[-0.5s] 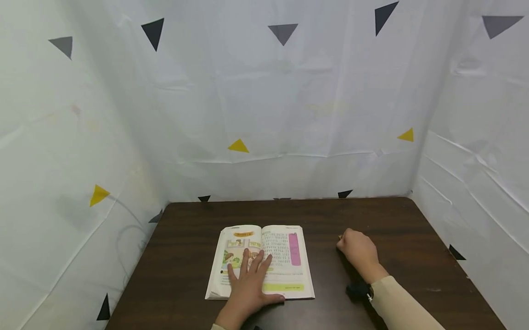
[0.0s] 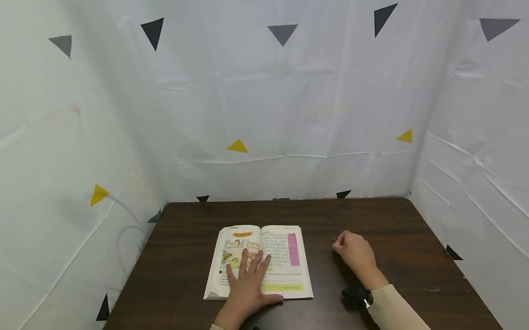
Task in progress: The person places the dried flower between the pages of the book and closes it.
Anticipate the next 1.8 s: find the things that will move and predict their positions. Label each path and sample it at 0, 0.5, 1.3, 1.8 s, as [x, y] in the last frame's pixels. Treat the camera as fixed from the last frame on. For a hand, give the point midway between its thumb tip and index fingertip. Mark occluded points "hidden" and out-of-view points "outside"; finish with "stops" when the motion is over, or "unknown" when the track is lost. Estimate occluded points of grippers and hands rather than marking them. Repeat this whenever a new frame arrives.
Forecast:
small dried flower: [335, 239] [319, 240] hidden hidden
left hand: [279, 272] [278, 271] [263, 266] [226, 280]
right hand: [339, 243] [322, 243] [278, 244] [271, 246]

